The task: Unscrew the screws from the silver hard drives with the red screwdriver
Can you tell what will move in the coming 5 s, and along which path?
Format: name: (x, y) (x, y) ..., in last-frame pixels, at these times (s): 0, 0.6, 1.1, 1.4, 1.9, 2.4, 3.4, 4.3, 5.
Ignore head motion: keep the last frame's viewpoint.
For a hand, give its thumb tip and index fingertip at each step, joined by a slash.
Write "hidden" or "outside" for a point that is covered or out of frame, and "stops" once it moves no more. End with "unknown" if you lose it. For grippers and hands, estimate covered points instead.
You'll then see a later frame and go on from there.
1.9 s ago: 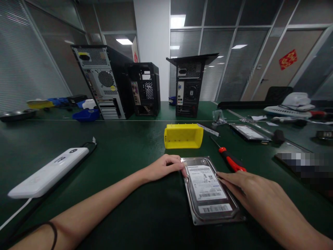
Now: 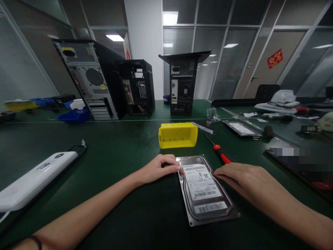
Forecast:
red and black screwdriver: (221, 153) (221, 153) (221, 153) (221, 153) (221, 153) (221, 153) (279, 137) (262, 136) (234, 127)
right hand: (223, 176)/(214, 176) (224, 177)/(213, 176) (226, 177)/(215, 172) (224, 179)/(213, 176) (224, 178)/(211, 174) (235, 163)/(223, 153) (279, 128)/(272, 118) (258, 128)/(256, 118) (216, 125)/(225, 124)

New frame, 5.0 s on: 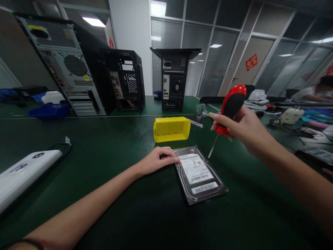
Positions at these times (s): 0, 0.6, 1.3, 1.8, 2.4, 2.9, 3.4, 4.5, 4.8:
red and black screwdriver: (227, 117) (238, 118) (239, 118) (228, 116) (231, 116) (235, 119) (233, 118) (231, 117) (231, 117)
right hand: (211, 117)/(217, 116) (225, 116)/(224, 114) (220, 122)/(223, 121) (222, 121)/(218, 117) (224, 123)/(219, 114) (221, 124)/(228, 122) (219, 124)/(225, 119) (229, 118)/(227, 112) (235, 113)/(227, 114)

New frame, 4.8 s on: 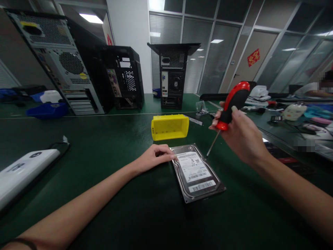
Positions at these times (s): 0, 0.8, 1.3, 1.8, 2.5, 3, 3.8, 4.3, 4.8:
red and black screwdriver: (228, 113) (236, 117) (233, 115) (227, 113) (216, 115) (225, 113) (219, 115) (235, 119) (232, 115)
right hand: (232, 109)/(224, 111) (234, 108)/(233, 115) (227, 113)/(227, 112) (228, 112)/(217, 108) (206, 119)/(207, 113) (214, 117)/(214, 111) (212, 120)/(207, 115) (216, 121)/(221, 115) (225, 115)/(221, 110)

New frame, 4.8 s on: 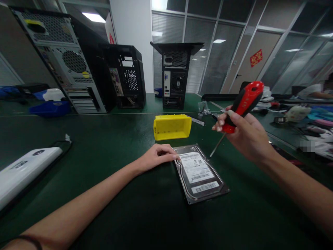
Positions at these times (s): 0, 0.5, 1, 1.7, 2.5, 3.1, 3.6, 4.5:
right hand: (230, 115)/(227, 110) (227, 116)/(224, 111) (229, 115)/(225, 109) (227, 117)/(226, 113) (229, 116)/(225, 112) (231, 113)/(223, 108) (231, 113)/(222, 107) (238, 110)/(224, 104)

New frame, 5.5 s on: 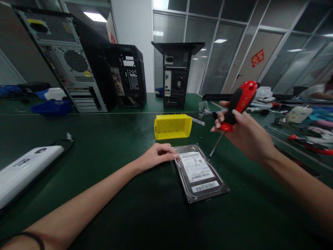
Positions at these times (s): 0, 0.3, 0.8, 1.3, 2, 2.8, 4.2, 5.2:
red and black screwdriver: (234, 113) (239, 115) (239, 117) (236, 114) (241, 116) (241, 116) (247, 118) (248, 118)
left hand: (177, 156)/(181, 161) (178, 156)/(181, 160) (178, 156)/(181, 160) (178, 156)/(181, 159) (178, 157)/(180, 159) (169, 151)/(167, 157) stops
right hand: (235, 113)/(223, 106) (226, 120)/(227, 115) (223, 120)/(225, 110) (223, 120)/(226, 111) (234, 113)/(239, 102) (266, 95)/(246, 87) (272, 92)/(255, 91) (266, 94)/(255, 95)

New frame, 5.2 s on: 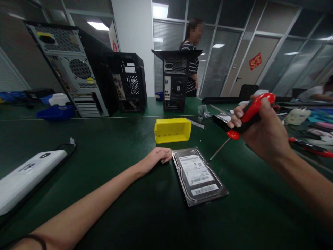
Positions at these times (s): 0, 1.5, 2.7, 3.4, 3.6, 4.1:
left hand: (171, 154)/(166, 162) (174, 155)/(175, 162) (174, 154)/(170, 162) (174, 155)/(171, 163) (173, 155)/(171, 164) (172, 155)/(166, 163)
right hand: (258, 101)/(248, 102) (255, 103)/(253, 103) (269, 98)/(251, 99) (277, 99)/(260, 87) (264, 103)/(258, 97) (264, 102)/(257, 96)

